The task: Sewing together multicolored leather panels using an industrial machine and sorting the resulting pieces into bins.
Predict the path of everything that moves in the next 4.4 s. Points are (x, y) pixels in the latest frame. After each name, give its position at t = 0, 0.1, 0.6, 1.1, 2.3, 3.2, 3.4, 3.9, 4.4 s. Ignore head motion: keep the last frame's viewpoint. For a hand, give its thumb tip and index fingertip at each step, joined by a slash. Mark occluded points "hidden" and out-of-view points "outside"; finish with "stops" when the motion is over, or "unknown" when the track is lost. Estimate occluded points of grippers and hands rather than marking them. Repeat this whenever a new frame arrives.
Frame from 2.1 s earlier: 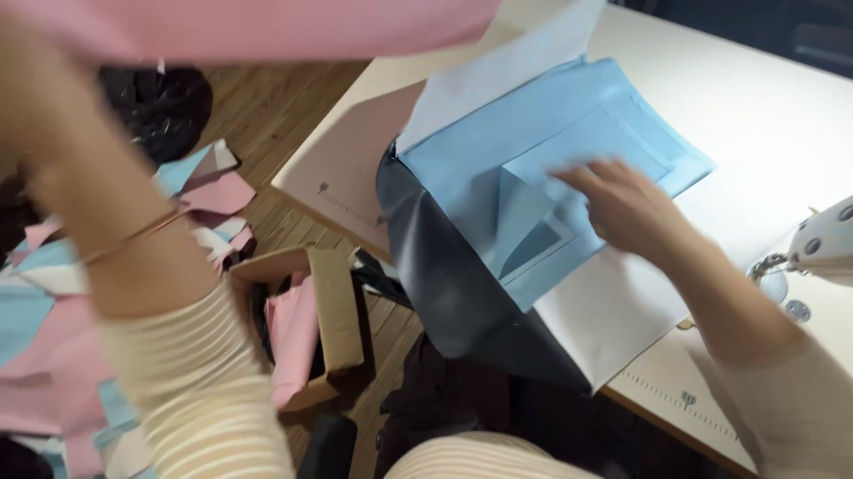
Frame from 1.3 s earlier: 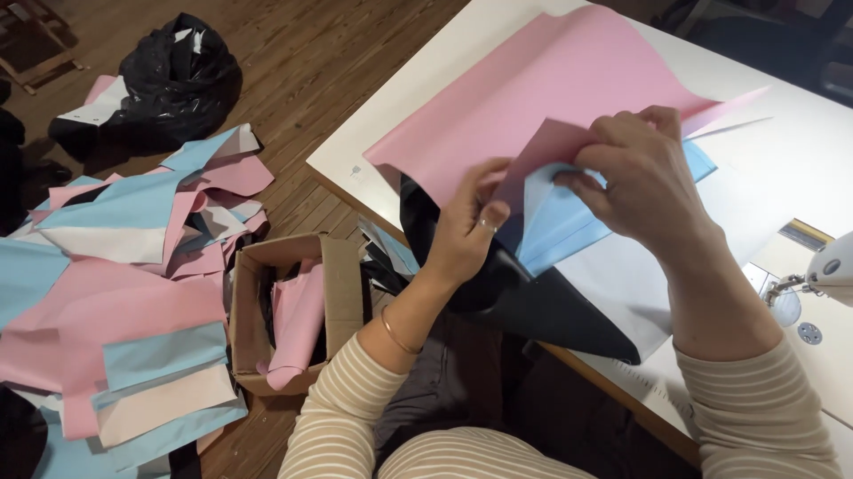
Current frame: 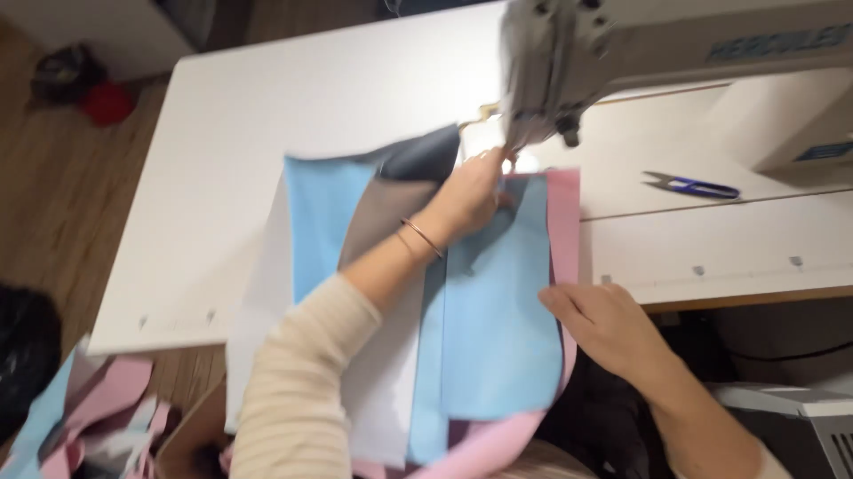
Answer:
large pink leather panel: (565, 259) (570, 263) (599, 266) (581, 242) (586, 240) (596, 237) (598, 234) stops
blue, white and black sewn leather bag piece: (407, 299) (405, 288) (436, 298) (403, 278) (400, 274) (405, 268) stops
left hand: (505, 193)/(509, 162) (510, 194)/(513, 172) (542, 251)/(560, 201) (506, 232)/(523, 183) stops
right hand: (547, 288)/(553, 296) (572, 279)/(576, 278) (599, 285)/(600, 220) (624, 245)/(609, 189) (599, 152)/(624, 153) (609, 146)/(633, 144) (612, 144)/(632, 143) (612, 135)/(632, 132) (611, 137)/(628, 137)

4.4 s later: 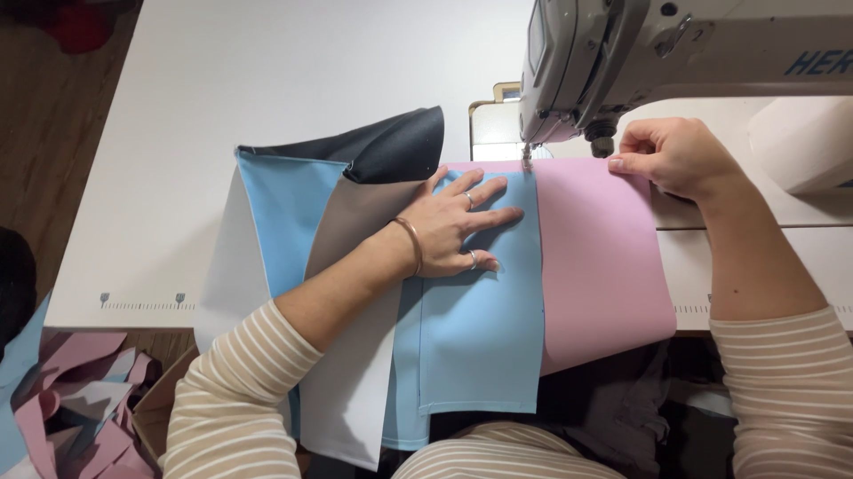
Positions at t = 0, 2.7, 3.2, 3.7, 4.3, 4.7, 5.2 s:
large pink leather panel: (593, 263) (601, 261) (597, 266) (579, 297) (580, 277) (573, 271) (572, 267)
blue, white and black sewn leather bag piece: (386, 295) (391, 285) (393, 285) (382, 243) (378, 235) stops
left hand: (495, 268)/(519, 214) (495, 262)/(523, 203) (494, 257)/(522, 201) (474, 369)/(538, 325) (492, 341)/(523, 301) (490, 341)/(520, 299) (490, 333)/(518, 296)

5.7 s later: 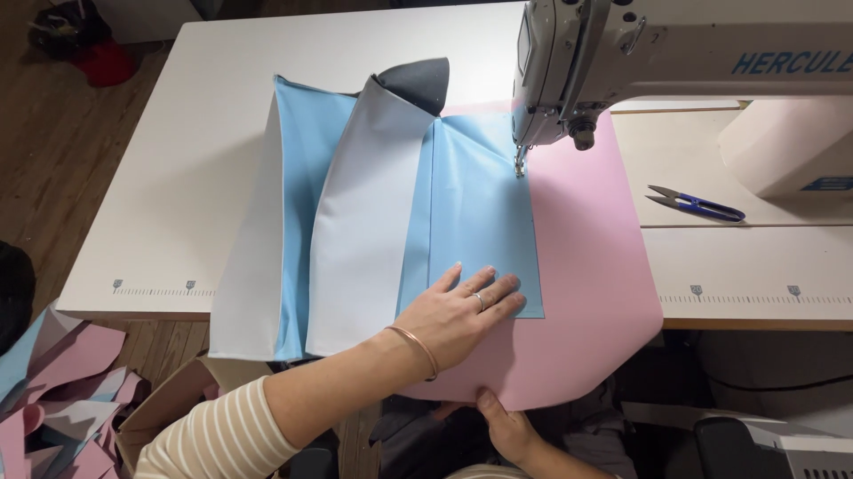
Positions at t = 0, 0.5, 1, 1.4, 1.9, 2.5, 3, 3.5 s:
large pink leather panel: (573, 266) (576, 257) (572, 256) (564, 238) (548, 245) (554, 217) (560, 210) (561, 197)
blue, white and black sewn leather bag piece: (389, 226) (401, 204) (402, 199) (394, 185) (383, 196) (393, 158) (400, 144) (403, 125)
left hand: (485, 323)/(517, 293) (486, 323)/(518, 291) (502, 340)/(514, 293) (500, 319)/(511, 277) (483, 312)/(494, 269) (488, 290)/(502, 246) (492, 266)/(507, 224) (492, 255)/(507, 217)
right hand: (483, 390)/(451, 392) (458, 372)/(429, 390) (427, 398)/(406, 400) (588, 340)/(565, 332) (620, 84)/(605, 75) (535, 88)/(527, 77) (521, 72)/(518, 55) (551, 89)/(559, 56)

